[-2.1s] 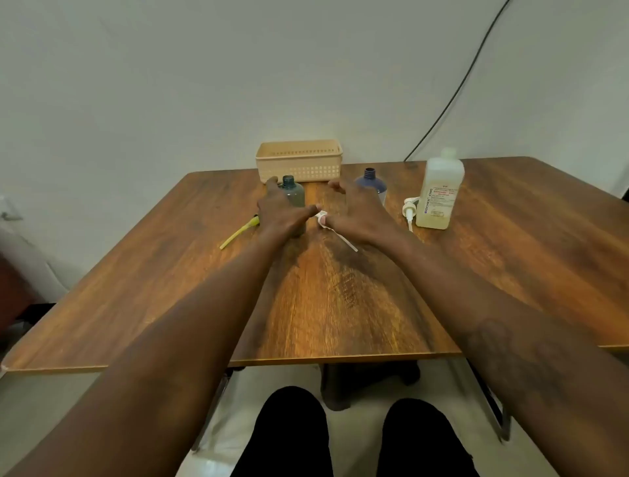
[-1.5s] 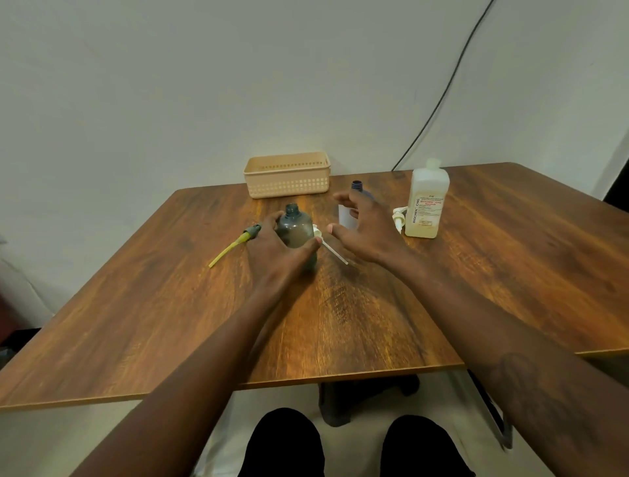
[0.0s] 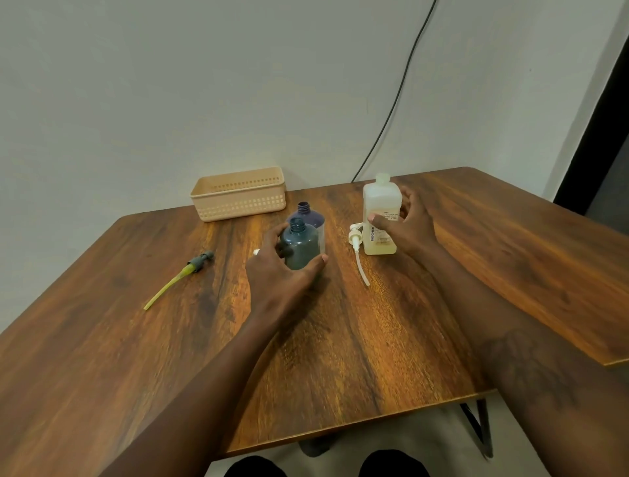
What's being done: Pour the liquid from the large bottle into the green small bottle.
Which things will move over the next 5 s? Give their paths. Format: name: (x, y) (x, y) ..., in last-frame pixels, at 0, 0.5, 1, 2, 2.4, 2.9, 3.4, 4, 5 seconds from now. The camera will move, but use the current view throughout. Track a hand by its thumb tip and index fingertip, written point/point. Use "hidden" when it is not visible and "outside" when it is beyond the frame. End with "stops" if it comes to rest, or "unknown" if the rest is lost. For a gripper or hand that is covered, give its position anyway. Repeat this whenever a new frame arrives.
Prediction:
small green bottle: (301, 253) (291, 255) (283, 259) (269, 278) (267, 279) (268, 281) (269, 284) stops
large translucent labeled bottle: (381, 216) (386, 222) (388, 220) (327, 238) (327, 238) (329, 237) stops
left hand: (325, 256)/(285, 221) (316, 259)/(278, 224) (309, 262)/(269, 226) (298, 283)/(253, 236) (297, 284)/(252, 238) (297, 287)/(252, 241) (296, 291)/(253, 243) (296, 296)/(255, 249) (296, 298)/(255, 251)
right hand: (370, 218)/(401, 188) (370, 220)/(402, 199) (367, 218)/(396, 187) (319, 260)/(318, 204) (322, 261)/(314, 205) (327, 259)/(315, 204) (331, 261)/(314, 207) stops

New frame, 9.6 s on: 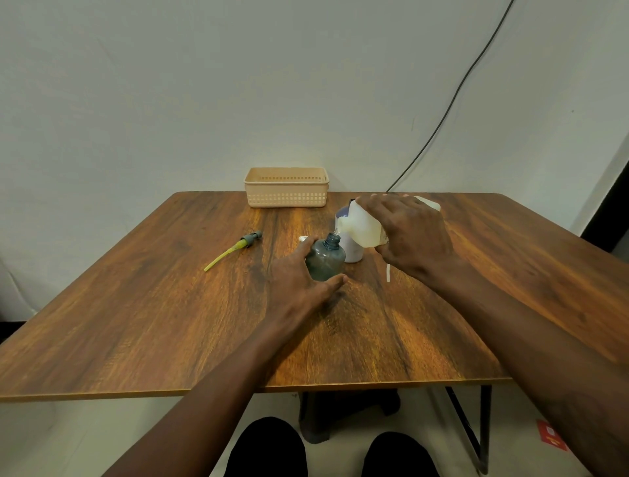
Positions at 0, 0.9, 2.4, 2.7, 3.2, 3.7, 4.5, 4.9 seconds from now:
left hand: (348, 274)/(314, 232) (348, 273)/(293, 221) stops

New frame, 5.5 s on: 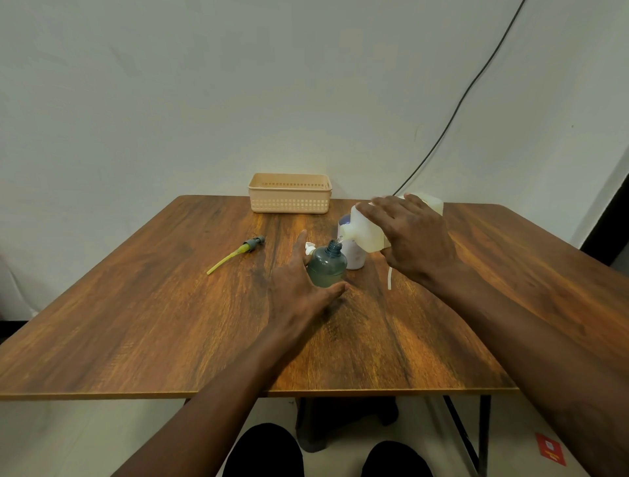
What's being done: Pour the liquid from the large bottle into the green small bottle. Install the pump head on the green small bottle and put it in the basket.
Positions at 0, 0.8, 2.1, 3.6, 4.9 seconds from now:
small green bottle: (326, 270) (325, 270) (346, 271) (310, 263) (204, 254)
large translucent labeled bottle: (386, 223) (386, 220) (404, 252) (426, 243) (426, 243)
left hand: (352, 282)/(300, 228) (352, 282)/(303, 227) (375, 282)/(321, 225) (337, 267)/(282, 211) (228, 255)/(172, 212)
right hand: (385, 246)/(368, 204) (384, 245)/(367, 202) (389, 248)/(412, 216) (385, 238)/(420, 184) (233, 239)/(250, 244)

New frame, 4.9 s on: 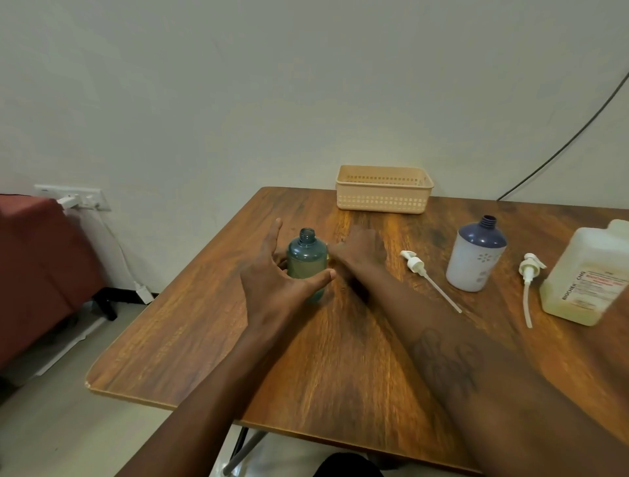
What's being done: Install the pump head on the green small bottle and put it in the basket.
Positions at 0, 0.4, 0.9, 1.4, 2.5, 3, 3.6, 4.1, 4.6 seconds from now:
small green bottle: (308, 266) (322, 277) (386, 285) (405, 275) (430, 264) (439, 261) (443, 260) (442, 261) (452, 269)
green pump head with yellow tube: hidden (388, 214) (461, 173) (441, 205) (474, 203) (488, 198) (493, 199) (489, 203) (500, 208)
left hand: (336, 270)/(275, 215) (351, 279)/(309, 240) (423, 300)/(376, 245) (443, 278)/(407, 230) (474, 268)/(432, 214) (480, 263)/(438, 213) (487, 263)/(440, 214) (486, 265)/(442, 214) (491, 271)/(457, 219)
right hand: (327, 243)/(345, 249) (383, 205)/(384, 199) (446, 169)/(438, 152) (419, 214)/(414, 191) (436, 225)/(454, 190) (444, 219)/(443, 192) (455, 208)/(441, 193) (462, 199)/(440, 189) (443, 223)/(447, 203)

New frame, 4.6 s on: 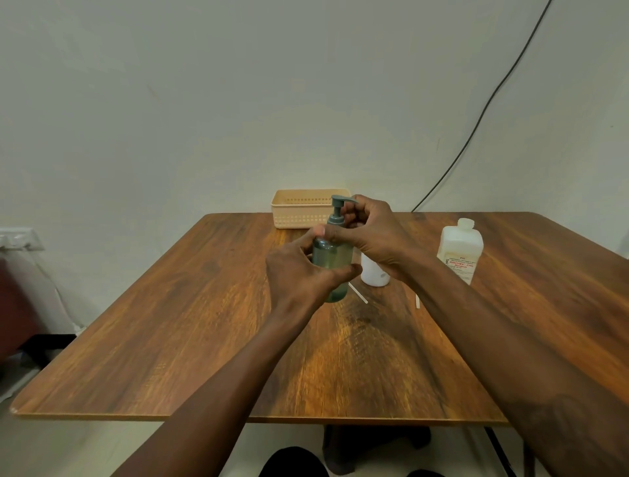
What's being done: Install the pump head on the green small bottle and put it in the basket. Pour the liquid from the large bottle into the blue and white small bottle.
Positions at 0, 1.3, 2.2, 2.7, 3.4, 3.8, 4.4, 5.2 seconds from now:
small green bottle: (333, 263) (334, 256) (329, 186) (335, 175) (339, 200) stops
green pump head with yellow tube: (337, 212) (338, 213) (330, 155) (339, 149) (338, 180) stops
left hand: (359, 261)/(333, 225) (363, 257)/(330, 219) (351, 187)/(332, 170) (343, 168)/(334, 157) (342, 199)/(332, 192) (344, 197)/(330, 191) (364, 205)/(358, 206) (401, 264)/(373, 230)
right hand: (321, 229)/(328, 214) (340, 206)/(331, 190) (323, 166)/(330, 160) (332, 159)/(338, 154) (334, 190)/(341, 190) (341, 194)/(346, 185) (369, 189)/(374, 176) (423, 227)/(432, 197)

